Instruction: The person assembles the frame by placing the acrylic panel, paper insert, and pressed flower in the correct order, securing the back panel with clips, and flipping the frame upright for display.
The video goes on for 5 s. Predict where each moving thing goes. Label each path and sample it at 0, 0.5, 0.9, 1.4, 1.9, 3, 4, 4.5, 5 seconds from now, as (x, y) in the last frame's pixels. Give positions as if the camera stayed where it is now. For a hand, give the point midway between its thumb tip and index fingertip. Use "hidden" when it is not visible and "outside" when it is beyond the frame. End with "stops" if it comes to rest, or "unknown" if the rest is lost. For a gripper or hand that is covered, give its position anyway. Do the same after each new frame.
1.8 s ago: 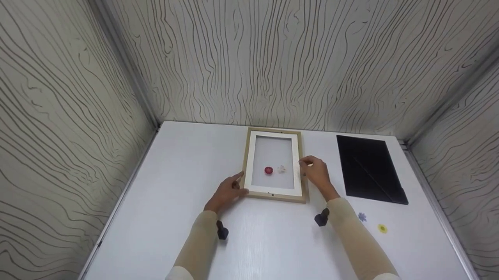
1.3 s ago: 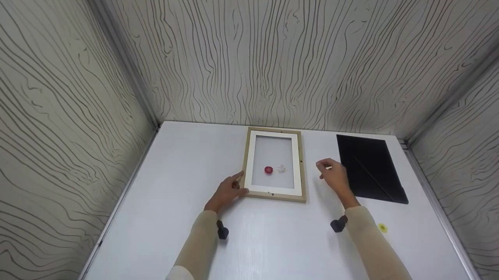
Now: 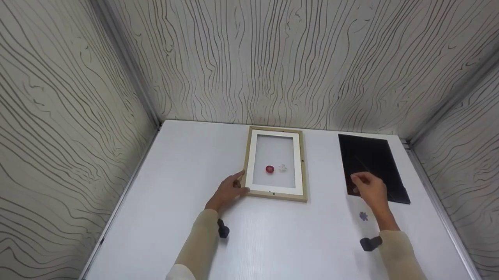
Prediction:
blue pressed flower: (363, 216) (363, 216) (363, 216) (363, 216) (363, 216) (364, 215) hidden hidden (351, 198)
right hand: (358, 183) (366, 192) (371, 203) (372, 214) (367, 219) (370, 219) (370, 220) (368, 216) (357, 203)

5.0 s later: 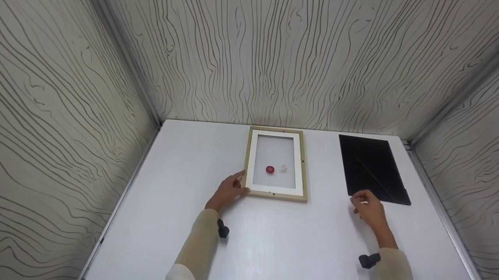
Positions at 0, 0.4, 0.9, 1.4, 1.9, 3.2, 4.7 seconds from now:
blue pressed flower: (352, 199) (341, 190) (328, 176) (317, 168) (307, 162) (283, 157) (276, 163)
right hand: (358, 204) (347, 193) (333, 182) (323, 174) (313, 168) (289, 163) (286, 165)

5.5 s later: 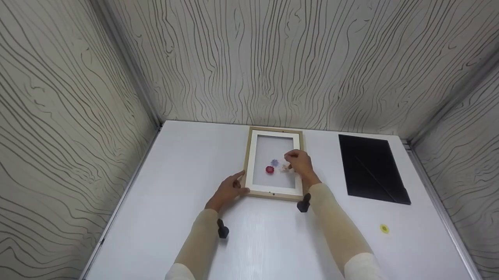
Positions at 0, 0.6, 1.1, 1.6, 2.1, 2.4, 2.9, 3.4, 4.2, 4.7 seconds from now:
right hand: (292, 163) (306, 166) (324, 172) (342, 179) (361, 192) (374, 204) (386, 217) (386, 226) (391, 231) (392, 230)

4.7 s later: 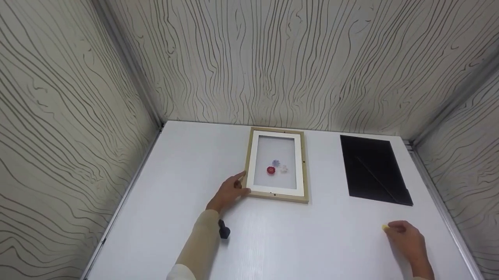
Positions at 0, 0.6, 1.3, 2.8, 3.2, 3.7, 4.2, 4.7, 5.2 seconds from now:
yellow pressed flower: (386, 227) (385, 227) (382, 218) (380, 213) (373, 205) (361, 195) (346, 185) (331, 176) (319, 170)
right hand: (394, 232) (394, 232) (392, 222) (390, 216) (382, 208) (368, 196) (353, 188) (338, 180) (327, 174)

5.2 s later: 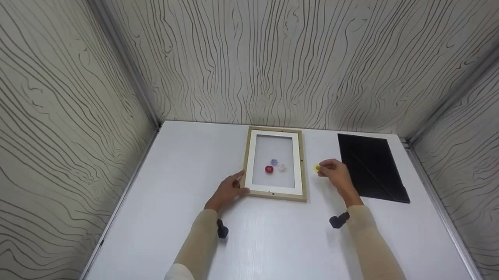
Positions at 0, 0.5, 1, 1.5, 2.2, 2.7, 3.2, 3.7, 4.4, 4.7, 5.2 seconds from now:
yellow pressed flower: (317, 168) (309, 162) (301, 158) (295, 155) (288, 153) (285, 154) (283, 156) stops
right hand: (325, 173) (318, 167) (309, 163) (302, 161) (296, 159) (294, 160) (292, 162) (292, 164) (294, 162) (295, 161) (301, 159)

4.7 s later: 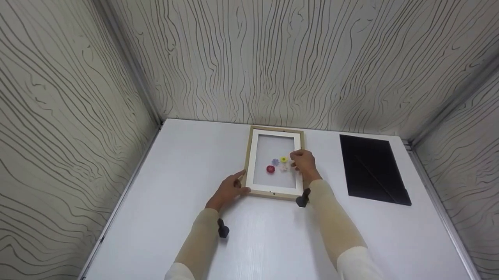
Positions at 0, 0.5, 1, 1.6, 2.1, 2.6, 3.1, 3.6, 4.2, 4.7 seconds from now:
right hand: (297, 161) (303, 160) (317, 163) (341, 168) (363, 172) (381, 181) (398, 190) (406, 199) (399, 201) (399, 202)

